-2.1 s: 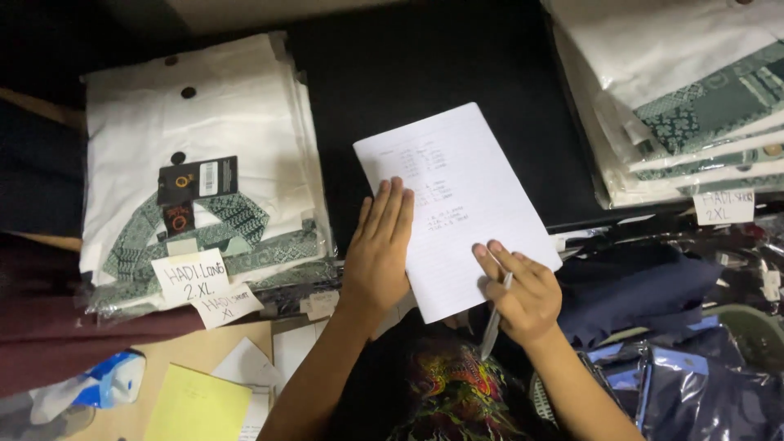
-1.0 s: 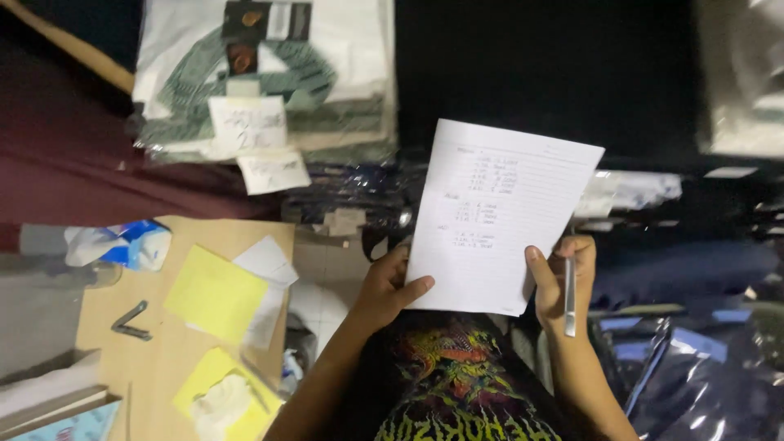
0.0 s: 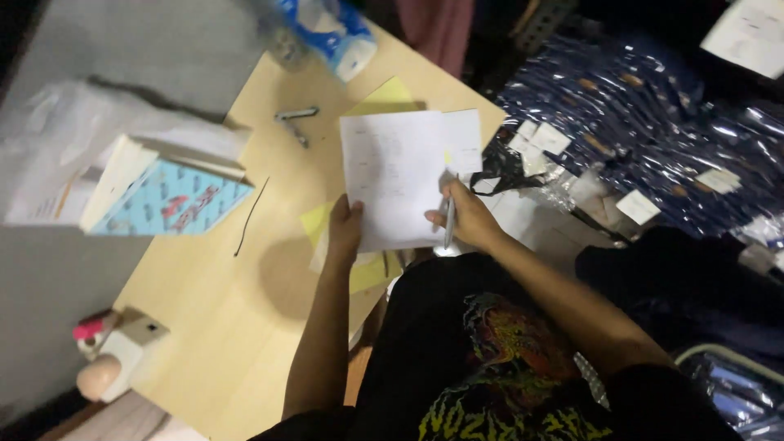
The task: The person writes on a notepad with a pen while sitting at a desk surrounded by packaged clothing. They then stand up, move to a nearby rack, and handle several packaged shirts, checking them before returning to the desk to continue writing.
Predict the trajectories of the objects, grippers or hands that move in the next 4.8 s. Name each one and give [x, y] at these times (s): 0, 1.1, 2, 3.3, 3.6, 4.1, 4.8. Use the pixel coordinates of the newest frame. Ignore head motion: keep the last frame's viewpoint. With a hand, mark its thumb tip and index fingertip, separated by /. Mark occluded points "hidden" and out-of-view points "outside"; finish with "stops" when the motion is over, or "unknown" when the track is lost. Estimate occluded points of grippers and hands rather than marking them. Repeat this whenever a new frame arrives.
white notepad: [409, 180] [350, 185] [353, 187] [372, 180] stops
silver pen: [450, 218] [396, 189] [401, 173] [439, 193] stops
green plastic basket of packaged shirts: [735, 398] [735, 398] [735, 398] [735, 398] [735, 398] outside outside
chair draped in navy cloth: [674, 282] [674, 282] [674, 282] [674, 282] [674, 282] [674, 282] outside
left hand: [359, 203]/[354, 196] [422, 233]/[410, 219] [430, 225]/[416, 196] [565, 273]/[545, 268] [742, 279]/[731, 268] outside outside
right hand: [428, 219]/[446, 198] [406, 211]/[398, 186] [425, 214]/[416, 193] [652, 355]/[637, 342] [723, 389]/[697, 364] [736, 350]/[755, 338] [649, 359]/[641, 364]

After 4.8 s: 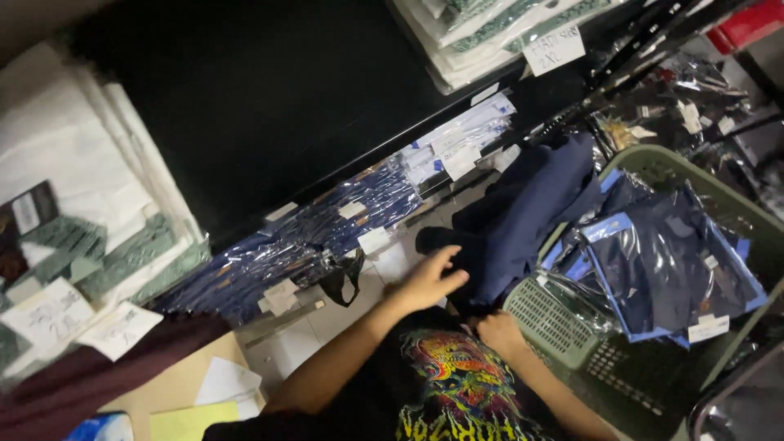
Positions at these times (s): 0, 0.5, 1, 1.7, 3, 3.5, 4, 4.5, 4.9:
stack of packaged white shirts with green trim: [76, 214] [76, 214] [76, 214] [76, 214] [76, 214] [87, 227] [191, 264] [205, 276] [269, 276]
green plastic basket of packaged shirts: [643, 282] [658, 283] [698, 260] [714, 239] [669, 224] stops
chair draped in navy cloth: [529, 218] [536, 215] [565, 185] [580, 158] [577, 151] stops
left hand: [464, 274]/[457, 247] [520, 248]/[493, 217] [557, 211]/[529, 187] [513, 239]/[497, 225] outside outside unknown
right hand: [480, 328]/[484, 334] [522, 353]/[542, 336] [550, 324]/[567, 323] [565, 290]/[582, 288] [146, 192]/[172, 175] [108, 200]/[139, 193] [273, 246]/[280, 222] [302, 250]/[292, 221] [379, 270]/[364, 203]

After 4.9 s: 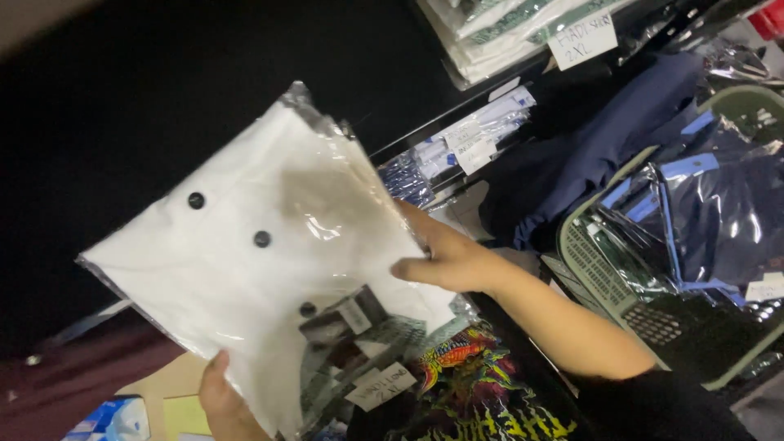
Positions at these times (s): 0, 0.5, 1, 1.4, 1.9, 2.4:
stack of packaged white shirts with green trim: [279, 267] [386, 241] [440, 236] [463, 250] [502, 254] [521, 243]
left hand: [222, 355]/[237, 332] [351, 279]/[357, 263] [401, 270]/[394, 267] [412, 271]/[410, 264] [446, 280]/[440, 271] [477, 288]/[460, 277]
right hand: [391, 269]/[377, 197] [513, 231]/[511, 181] [566, 221]/[565, 191] [542, 253]/[547, 241] [572, 261]/[576, 255] [619, 264]/[621, 254]

